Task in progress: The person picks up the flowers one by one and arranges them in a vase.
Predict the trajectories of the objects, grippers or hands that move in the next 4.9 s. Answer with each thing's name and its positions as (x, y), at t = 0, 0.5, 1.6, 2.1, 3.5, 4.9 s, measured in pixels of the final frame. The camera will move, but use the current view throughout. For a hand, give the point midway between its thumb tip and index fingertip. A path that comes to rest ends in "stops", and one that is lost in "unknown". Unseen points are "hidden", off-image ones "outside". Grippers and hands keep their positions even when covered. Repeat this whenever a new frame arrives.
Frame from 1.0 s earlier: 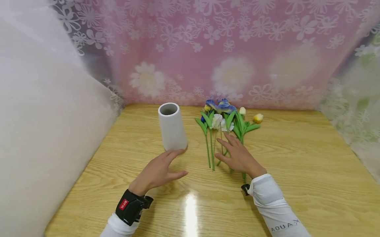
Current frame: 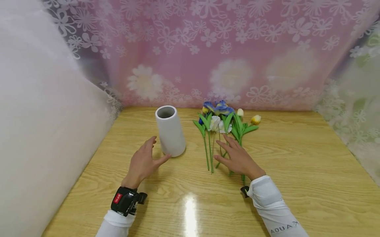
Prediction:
blue iris flower: (219, 113) (219, 113) (219, 113) (219, 113) (218, 110) (207, 52)
left hand: (166, 146) (169, 132) (175, 124) stops
right hand: (219, 148) (220, 148) (223, 143) (224, 136) (221, 136) (208, 97)

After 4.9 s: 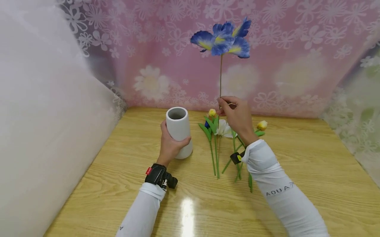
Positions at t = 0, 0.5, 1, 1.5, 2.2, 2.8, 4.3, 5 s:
blue iris flower: (221, 55) (210, 25) (176, 44) (160, 64) (170, 100) (173, 102) stops
right hand: (220, 100) (200, 80) (178, 93) (174, 107) (177, 111) (192, 107) (238, 128) (238, 141)

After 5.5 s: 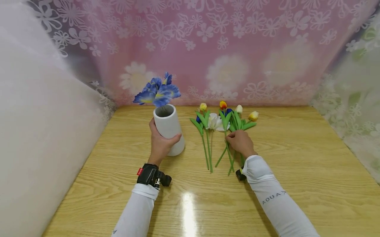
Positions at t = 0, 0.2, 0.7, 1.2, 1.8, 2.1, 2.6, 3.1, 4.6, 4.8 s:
red and yellow tulip: (225, 127) (225, 125) (222, 101) (215, 71) (200, 44) (191, 44) (174, 61) (172, 72) (171, 104) (171, 104)
right hand: (228, 138) (229, 137) (223, 119) (212, 97) (192, 74) (181, 73) (171, 88) (171, 99) (203, 116) (209, 119)

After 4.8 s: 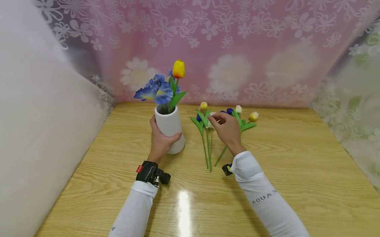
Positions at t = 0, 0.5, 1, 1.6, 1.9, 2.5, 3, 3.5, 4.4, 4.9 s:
white tulip: (239, 122) (239, 122) (239, 122) (244, 130) (244, 130) (244, 128) (250, 104) (247, 66) (204, 42) (180, 64)
right hand: (211, 118) (225, 125) (241, 138) (243, 144) (243, 143) (247, 141) (246, 122) (236, 97) (193, 75) (178, 94)

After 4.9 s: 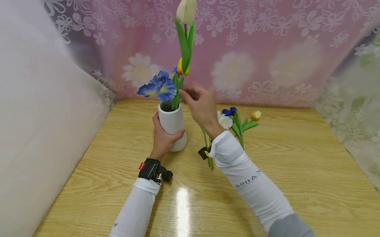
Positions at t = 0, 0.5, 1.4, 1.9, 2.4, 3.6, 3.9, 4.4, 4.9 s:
white tulip: (186, 61) (177, 84) (176, 101) stops
blue tulip: (239, 126) (239, 126) (239, 126) (239, 126) (239, 126) (252, 124) (257, 102) (265, 70) (263, 50)
right hand: (182, 91) (181, 98) (225, 114) (248, 125) (248, 139) (250, 136) (249, 124) (245, 102) (230, 89)

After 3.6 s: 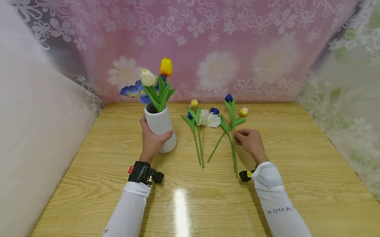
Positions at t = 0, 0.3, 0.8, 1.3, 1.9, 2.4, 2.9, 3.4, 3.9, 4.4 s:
blue tulip: (233, 120) (236, 98) (238, 66) (233, 47) (179, 47) (149, 67) (133, 79) (141, 103) stops
right hand: (237, 133) (235, 121) (228, 99) (211, 87) (167, 86) (156, 97) (153, 104) (163, 107) (177, 108) (197, 109)

